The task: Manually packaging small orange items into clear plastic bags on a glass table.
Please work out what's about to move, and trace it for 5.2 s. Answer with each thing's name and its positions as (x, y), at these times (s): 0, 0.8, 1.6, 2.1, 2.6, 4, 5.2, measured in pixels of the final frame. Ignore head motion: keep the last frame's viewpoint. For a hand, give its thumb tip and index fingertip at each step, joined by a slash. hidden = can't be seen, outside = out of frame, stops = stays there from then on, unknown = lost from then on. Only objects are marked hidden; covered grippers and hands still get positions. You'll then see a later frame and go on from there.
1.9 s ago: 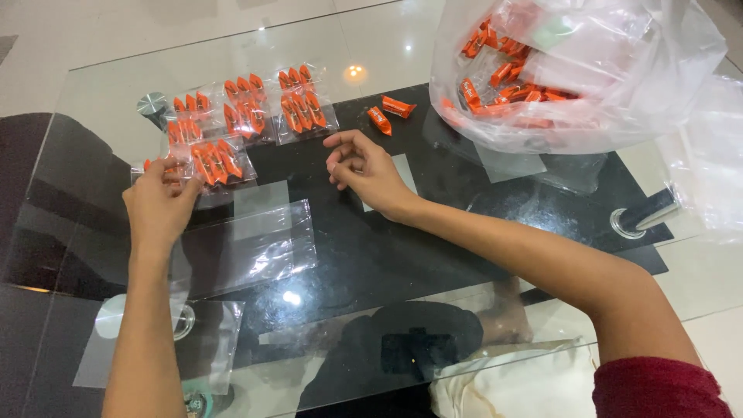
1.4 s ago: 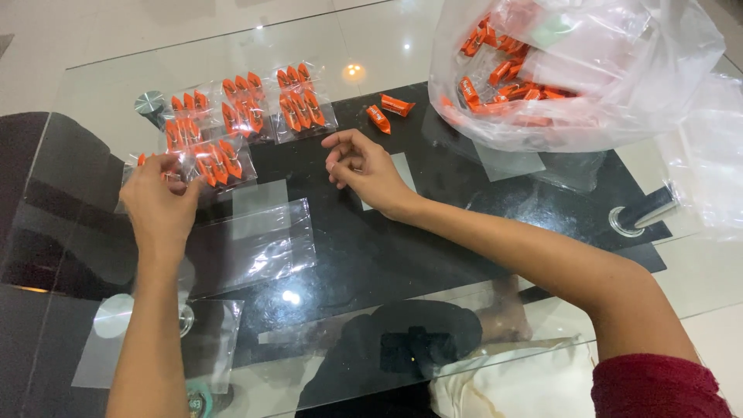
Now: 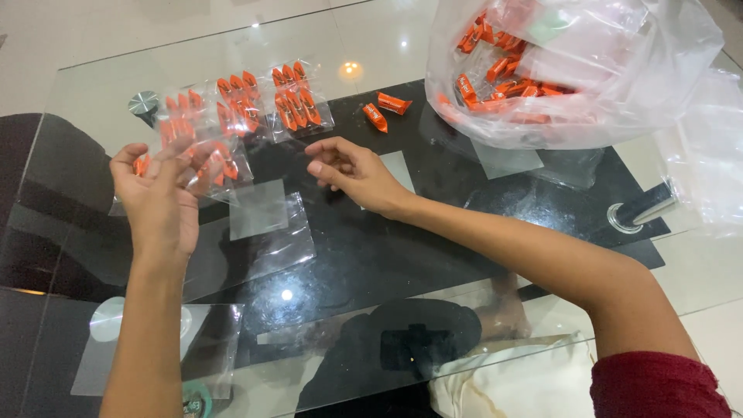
long clear plastic bag: (209, 157) (284, 202) (276, 214) (286, 208) (283, 207) (279, 201) (289, 192)
left hand: (186, 156)/(145, 151) (280, 197)/(249, 138) (318, 228)/(289, 162) (321, 220)/(303, 162) (291, 183)/(294, 154) (320, 234)/(304, 153) (298, 212)/(295, 162)
right hand: (312, 167)/(307, 155) (312, 174)/(313, 181) (311, 170)/(310, 175) (307, 192)/(312, 190) (315, 169)/(315, 157) (316, 184)/(295, 175) (404, 87)/(389, 78)

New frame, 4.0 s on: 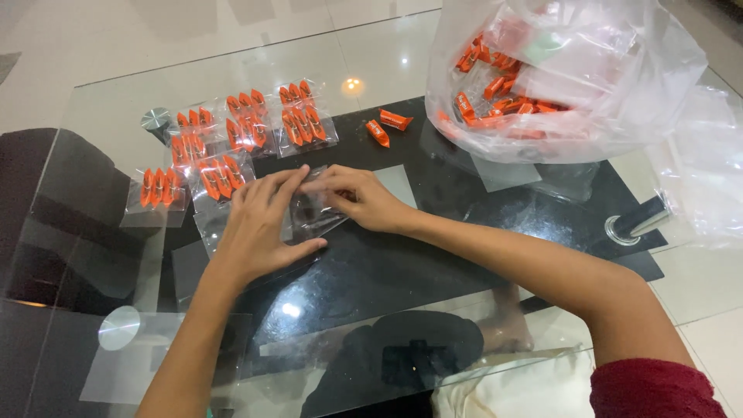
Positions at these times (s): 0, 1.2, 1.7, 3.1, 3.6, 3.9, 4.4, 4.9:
orange clip: hidden hidden hidden hidden hidden hidden (368, 161) (356, 172)
handful of orange clips: hidden hidden (513, 92) (363, 129) (370, 140) stops
left hand: (324, 244)/(309, 167) (302, 224)/(301, 175) (308, 221)/(302, 178) (303, 226)/(303, 177) stops
right hand: (321, 197)/(301, 188) (405, 104)/(391, 96) (474, 84)/(523, 46) (373, 135)/(364, 138) (366, 121)/(368, 111) (381, 163)/(387, 154) (379, 145)/(363, 128) (359, 162)/(351, 160)

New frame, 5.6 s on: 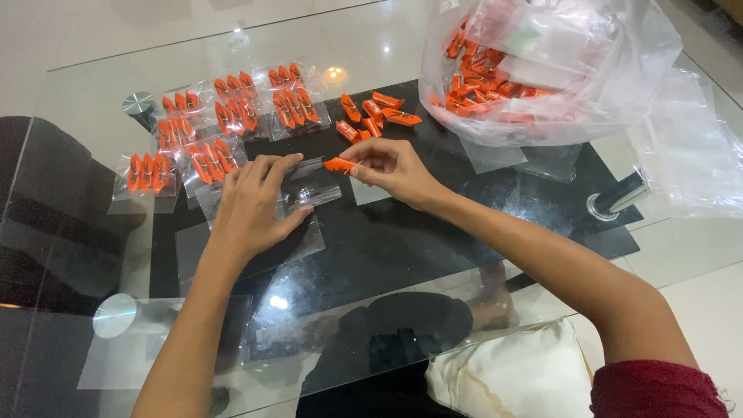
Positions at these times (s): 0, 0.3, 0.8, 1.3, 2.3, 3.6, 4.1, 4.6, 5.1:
long clear plastic bag: (290, 192) (288, 187) (286, 216) (287, 213) (282, 209) (289, 218) stops
orange clip: (342, 166) (342, 166) (347, 164) (353, 156) (352, 156) (351, 168) (348, 160) (353, 155) (336, 180)
left hand: (306, 210)/(301, 156) (323, 208)/(294, 150) (298, 190)/(292, 179) (301, 187)/(298, 174) (304, 198)/(314, 181) (301, 180)/(300, 180) (297, 178)/(296, 178) (297, 177)/(297, 174) (298, 173)/(298, 171)
right hand: (348, 172)/(340, 156) (349, 168)/(338, 157) (352, 162)/(340, 152) (354, 159)/(354, 144) (362, 150)/(354, 139) (357, 160)/(352, 152) (356, 156)/(355, 144) (362, 150)/(363, 139) (346, 177)/(343, 165)

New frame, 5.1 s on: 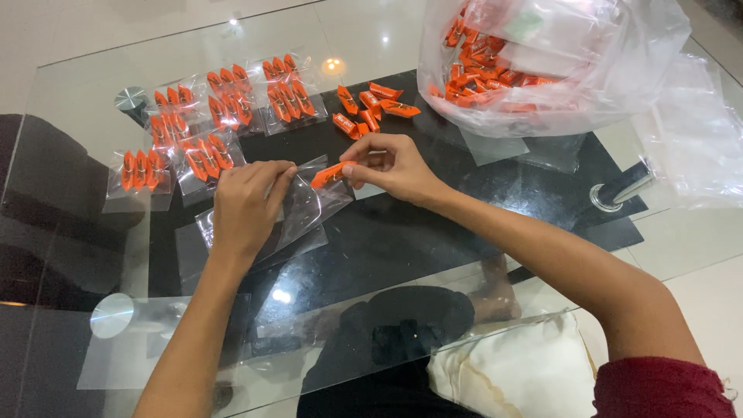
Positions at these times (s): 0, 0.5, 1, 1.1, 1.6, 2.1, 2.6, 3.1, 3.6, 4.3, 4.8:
long clear plastic bag: (284, 211) (283, 214) (283, 212) (284, 212) (275, 141) (283, 150) (282, 155) (290, 157) stops
orange clip: (332, 174) (327, 199) (318, 210) (321, 213) (328, 155) (309, 169) (317, 177) (314, 180) (290, 173) (282, 175) (291, 174)
left hand: (294, 168)/(294, 166) (296, 169)/(296, 169) (294, 166)/(295, 165) (295, 169)/(297, 165) (330, 187)/(315, 159) (306, 169)/(304, 159) (315, 173)/(311, 174) (315, 178)/(312, 161) (302, 169)/(294, 154) (310, 175)/(300, 158) (292, 168)/(292, 157)
right hand: (342, 172)/(339, 159) (334, 194)/(333, 182) (332, 221)/(319, 200) (332, 215)/(322, 199) (342, 162)/(338, 140) (347, 164)/(335, 150) (341, 186)/(332, 170) (340, 186)/(336, 177) (348, 175)/(321, 170) (349, 181)/(314, 181) (357, 171)/(322, 177)

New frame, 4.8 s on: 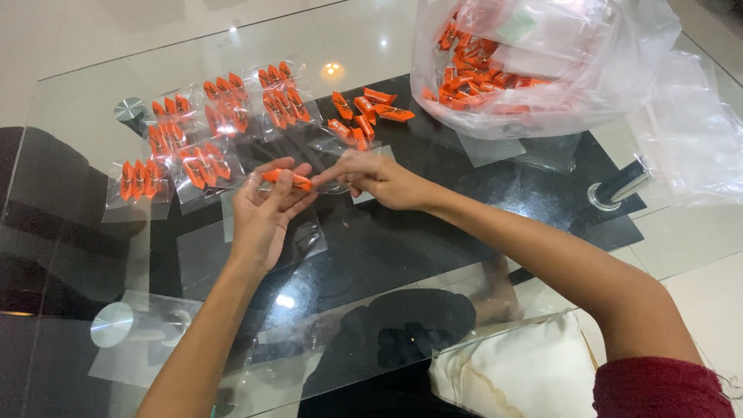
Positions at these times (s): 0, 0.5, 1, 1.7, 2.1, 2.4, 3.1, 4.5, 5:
long clear plastic bag: (284, 158) (285, 158) (286, 160) (291, 161) (297, 158) (298, 159) (254, 148) (259, 146) (261, 146)
orange clip: (287, 179) (287, 182) (279, 182) (282, 177) (293, 176) (294, 174) (251, 164) stops
orange clip: (359, 139) (359, 139) (359, 139) (359, 139) (359, 139) (359, 139) (359, 139) (356, 124) (362, 134)
left hand: (287, 173)/(288, 162) (293, 175)/(287, 163) (302, 179)/(296, 169) (288, 174)/(272, 155) (293, 174)/(279, 156) (298, 180)/(281, 156) (252, 164)/(236, 159) (253, 162)/(234, 154) (257, 162)/(241, 155)
right hand: (352, 175)/(317, 181) (353, 173)/(317, 182) (359, 179)/(321, 184) (345, 177)/(326, 170) (344, 172)/(329, 179) (343, 174)/(318, 176) (363, 146)/(364, 122) (369, 117)/(358, 105) (362, 133)/(366, 116)

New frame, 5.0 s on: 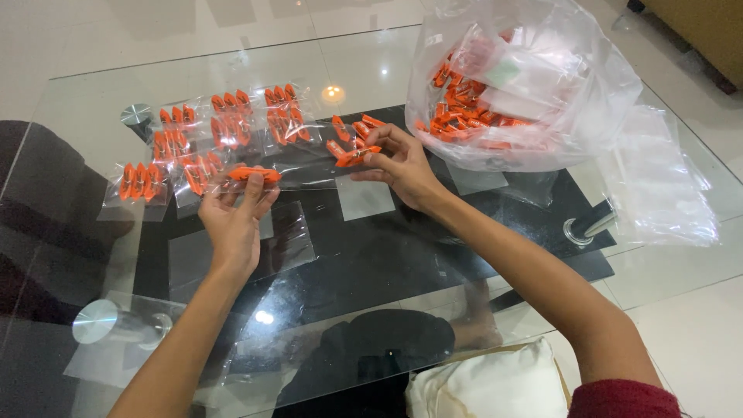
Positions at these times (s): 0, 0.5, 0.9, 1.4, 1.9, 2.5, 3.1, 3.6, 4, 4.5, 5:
long clear plastic bag: (261, 159) (264, 161) (267, 164) (273, 166) (283, 171) (294, 181) (295, 184) (280, 176) (262, 174) stops
orange clip: (254, 174) (257, 176) (263, 178) (271, 183) (283, 186) (275, 190) (276, 193) (261, 194) (244, 191) stops
orange clip: (358, 156) (355, 168) (345, 153) (340, 168) (334, 160) (296, 174) (291, 185) (273, 180) (254, 177) stops
orange clip: (337, 151) (337, 151) (337, 151) (337, 151) (337, 151) (337, 151) (337, 151) (337, 151) (336, 153) (350, 178) (351, 168)
left hand: (257, 174)/(241, 165) (258, 175)/(243, 166) (264, 177)/(251, 167) (274, 181)/(261, 172) (286, 189)/(278, 173) (295, 192)/(288, 174) (291, 190)/(286, 175) (274, 183)/(267, 174) (257, 178)/(245, 176) (259, 175)/(246, 172) (255, 173)/(243, 170)
right hand: (357, 155)/(363, 140) (351, 160)/(349, 144) (348, 161)/(340, 141) (353, 162)/(354, 145) (361, 161)/(355, 149) (342, 186)/(315, 177) (342, 194)/(316, 186) (343, 194)/(321, 189) (356, 171)/(339, 152) (347, 184)/(359, 173) (348, 168)/(342, 150)

